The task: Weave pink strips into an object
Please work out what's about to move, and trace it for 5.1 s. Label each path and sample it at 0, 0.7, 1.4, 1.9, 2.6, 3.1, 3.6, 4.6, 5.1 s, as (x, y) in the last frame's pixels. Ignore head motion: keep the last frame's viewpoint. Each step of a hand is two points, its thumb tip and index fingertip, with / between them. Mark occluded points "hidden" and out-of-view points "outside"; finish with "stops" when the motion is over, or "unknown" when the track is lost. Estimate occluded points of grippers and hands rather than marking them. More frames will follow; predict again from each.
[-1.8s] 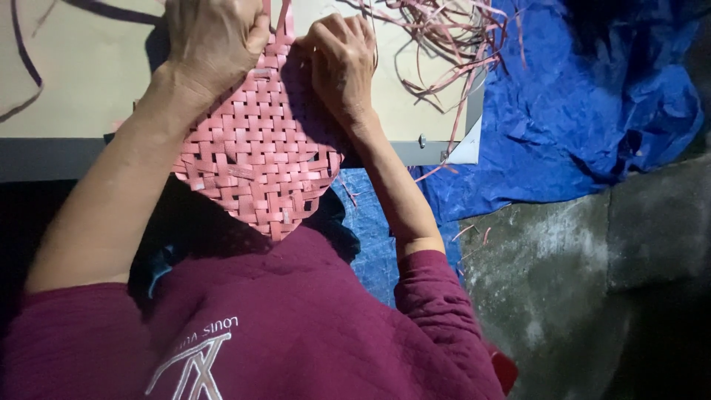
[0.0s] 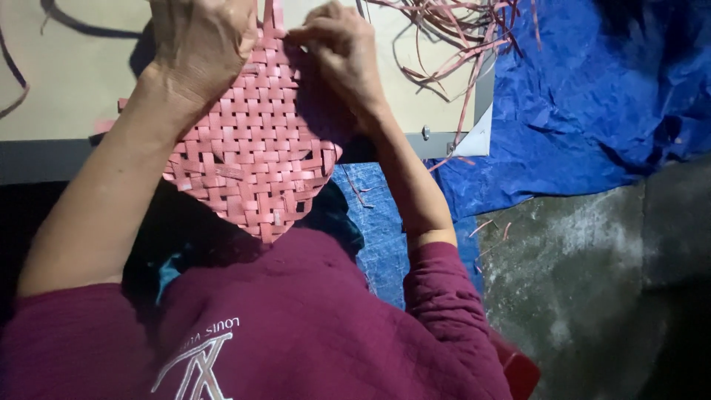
pink woven strip mat: (247, 133) (253, 142) (260, 133) (260, 139) (261, 139) (261, 138) (253, 150) (255, 149) (260, 151)
left hand: (225, 22)/(226, 36) (255, 24)/(240, 46) outside (244, 19)/outside (251, 33)/(233, 28) (238, 29)/(252, 46) (244, 40)/(248, 27) (227, 39)/(231, 40) (273, 73)/(255, 38)
right hand: (304, 37)/(290, 35) (313, 52)/(284, 28) (264, 37)/(273, 27) (286, 19)/(280, 23) (279, 24)/(273, 27) (275, 43)/(267, 40) (269, 76)/(280, 43) (322, 39)/(322, 8) (285, 90)/(289, 42)

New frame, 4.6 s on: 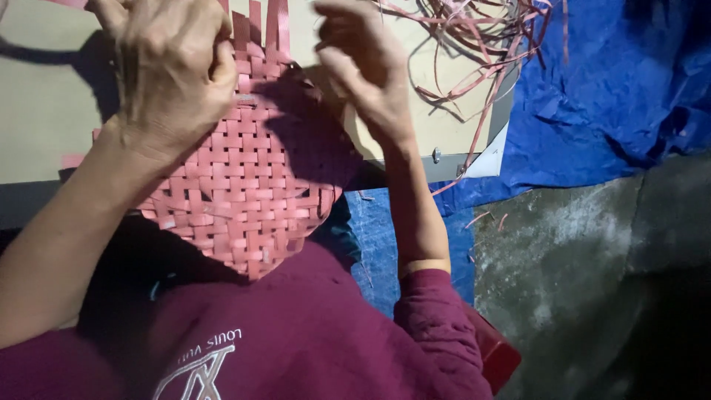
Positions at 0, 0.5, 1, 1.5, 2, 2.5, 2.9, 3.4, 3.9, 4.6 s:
left hand: (205, 34)/(211, 37) (262, 74)/(240, 35) (257, 76)/(237, 61) (258, 59)/(242, 51) (204, 53)/(205, 60) (236, 42)/(213, 73) (222, 38)/(225, 58) (238, 44)/(235, 35) (142, 14)/(130, 75) (211, 80)/(201, 66)
right hand: (320, 50)/(320, 11) (276, 95)/(280, 42) (282, 94)/(285, 50) (276, 90)/(270, 30) (276, 84)/(269, 22) (274, 86)/(272, 23) (265, 48)/(246, 36) (264, 55)/(244, 49) (232, 69)/(248, 49) (257, 55)/(241, 48)

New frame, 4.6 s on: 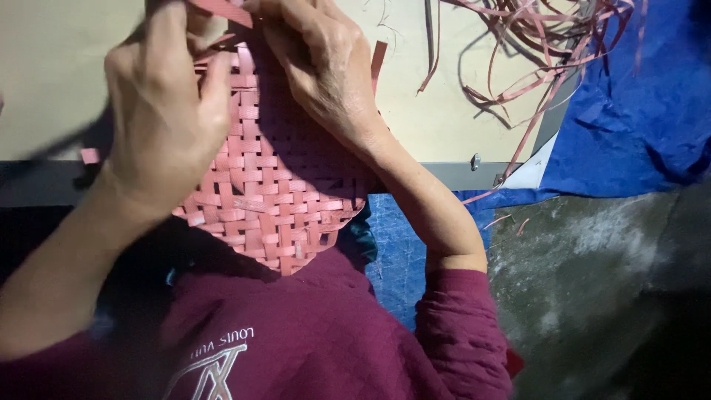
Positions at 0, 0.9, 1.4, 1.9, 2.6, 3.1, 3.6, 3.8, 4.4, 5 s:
left hand: (217, 46)/(205, 28) (220, 22)/(187, 42) (210, 53)/(191, 80) (231, 90)/(235, 109) (227, 88)/(237, 106) (233, 80)/(231, 111) (220, 110)/(234, 127) (227, 100)/(239, 126) (231, 107)/(238, 136) (189, 24)/(136, 88)

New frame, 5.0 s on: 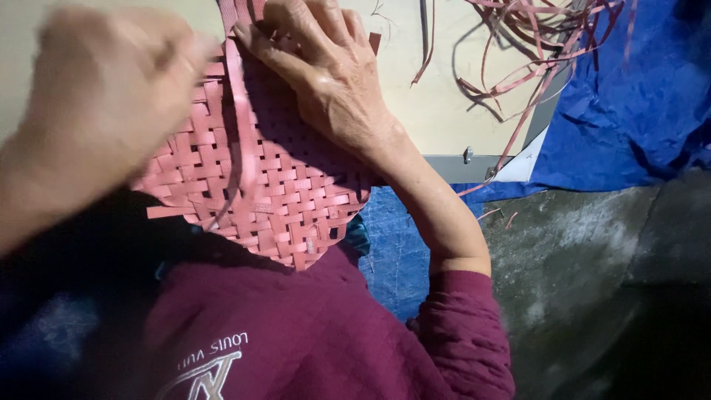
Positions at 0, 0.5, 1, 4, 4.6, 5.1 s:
pink woven strip mat: (256, 151) (257, 156) (268, 148) (264, 133) stops
left hand: (193, 28)/(140, 94) (233, 24)/(216, 45) (224, 24)/(221, 37) outside (186, 103)/(185, 81) (168, 172)/(187, 133)
right hand: (276, 47)/(243, 30) (279, 50)/(253, 33) (372, 3)/(353, 0) (346, 19)/(350, 48) (343, 17)/(347, 45) (346, 13)/(347, 42)

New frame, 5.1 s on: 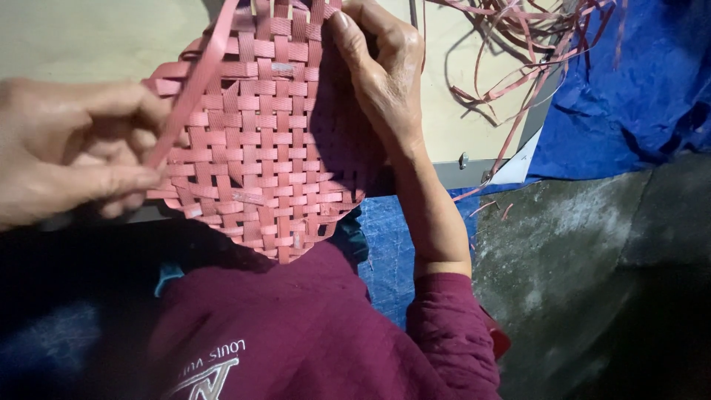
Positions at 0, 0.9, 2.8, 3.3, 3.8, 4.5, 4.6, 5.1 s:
pink woven strip mat: (258, 133) (249, 137) (253, 144) stops
left hand: (161, 180)/(178, 139) (166, 6)/(177, 33) unknown
right hand: (335, 13)/(337, 41) (323, 21)/(323, 36) (318, 21)/(340, 53) (317, 22)/(337, 53) (315, 23)/(323, 39) (318, 20)/(339, 56) (319, 22)/(340, 57) (324, 20)/(363, 62)

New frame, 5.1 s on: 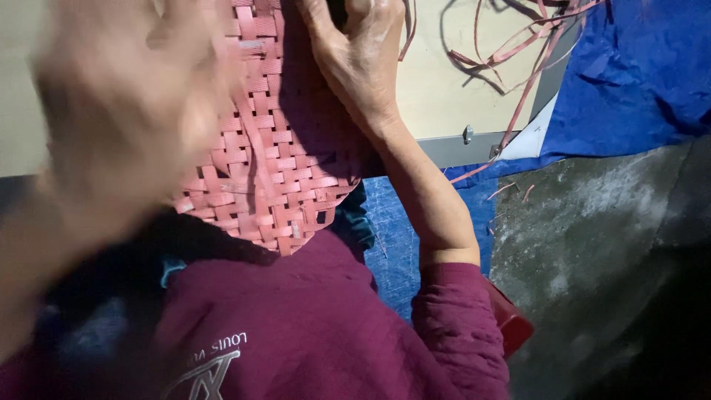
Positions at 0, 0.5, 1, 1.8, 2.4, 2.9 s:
pink woven strip mat: (242, 118) (237, 114) (239, 115) (242, 119) (242, 124) (252, 129)
left hand: (216, 46)/(188, 70) (186, 1)/(160, 29) (150, 8)/(186, 23) (191, 96)/(189, 130) (240, 148)/(259, 118) (256, 62)/(215, 67)
right hand: outside/(352, 22) outside/(334, 18) outside/(357, 23) outside/(338, 24) outside/(347, 29) outside

